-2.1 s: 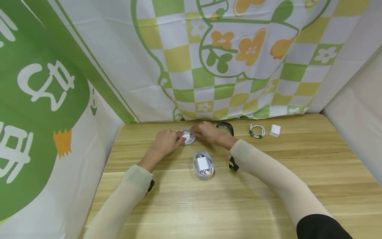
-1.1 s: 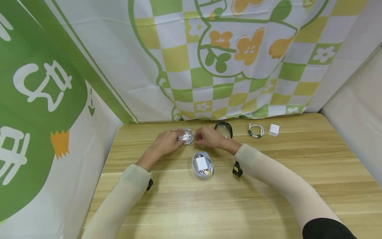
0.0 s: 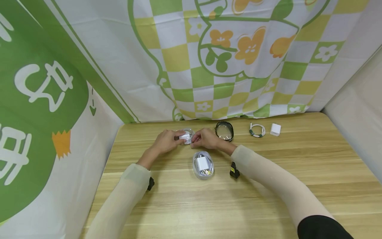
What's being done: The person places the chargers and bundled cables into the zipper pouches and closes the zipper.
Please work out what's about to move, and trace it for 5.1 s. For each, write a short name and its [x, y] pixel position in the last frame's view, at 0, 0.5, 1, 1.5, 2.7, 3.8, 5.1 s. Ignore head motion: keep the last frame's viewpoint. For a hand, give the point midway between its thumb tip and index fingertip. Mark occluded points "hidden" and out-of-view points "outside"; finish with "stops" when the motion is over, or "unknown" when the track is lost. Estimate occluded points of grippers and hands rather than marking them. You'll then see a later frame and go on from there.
right hand: [187, 144] [186, 144] [187, 143] [189, 140] [190, 140] [191, 141] [193, 135]

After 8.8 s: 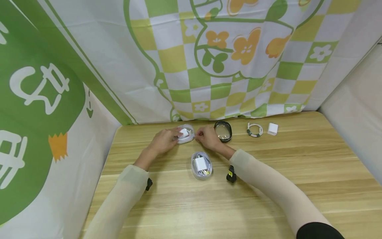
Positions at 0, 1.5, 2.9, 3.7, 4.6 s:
right hand: [190, 137] [190, 137] [189, 131] [188, 132] [189, 129]

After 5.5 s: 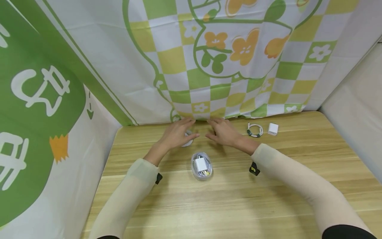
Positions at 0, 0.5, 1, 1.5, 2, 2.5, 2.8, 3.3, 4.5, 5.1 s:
left hand: [192, 127] [199, 124] [208, 126] [217, 126] [222, 126] [224, 128] [223, 129] [223, 131] [225, 126] [221, 126]
right hand: [201, 127] [213, 126] [225, 125] [232, 126] [239, 128] [241, 129] [242, 129] [242, 131] stops

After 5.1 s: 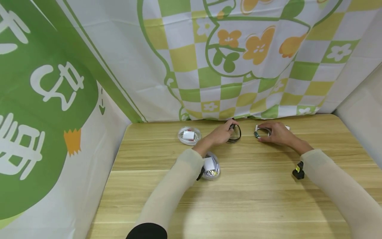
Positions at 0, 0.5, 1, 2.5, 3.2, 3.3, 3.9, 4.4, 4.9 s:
coiled white cable with green tie: [262, 133] [261, 133] [261, 132] [248, 129] [243, 131] [243, 131] [244, 135] stops
left hand: [230, 126] [226, 127] [225, 124] [224, 123] [224, 124] [224, 124] [223, 123] [220, 123] [219, 123]
right hand: [252, 133] [252, 133] [251, 133] [238, 129] [234, 131] [234, 131] [234, 135] stops

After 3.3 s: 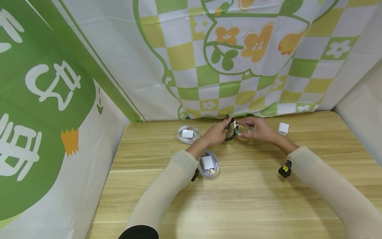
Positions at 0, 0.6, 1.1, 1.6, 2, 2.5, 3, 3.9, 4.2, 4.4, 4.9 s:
coiled white cable with green tie: [242, 129] [243, 134] [241, 135] [241, 134] [243, 131] [244, 126] [239, 127] [235, 130] [235, 131] [234, 131] [232, 134]
left hand: [223, 122] [222, 121] [219, 121] stops
right hand: [233, 129] [233, 134] [232, 136] [232, 135] [234, 131] [235, 127] [229, 127] [226, 130] [226, 131] [226, 132] [224, 134]

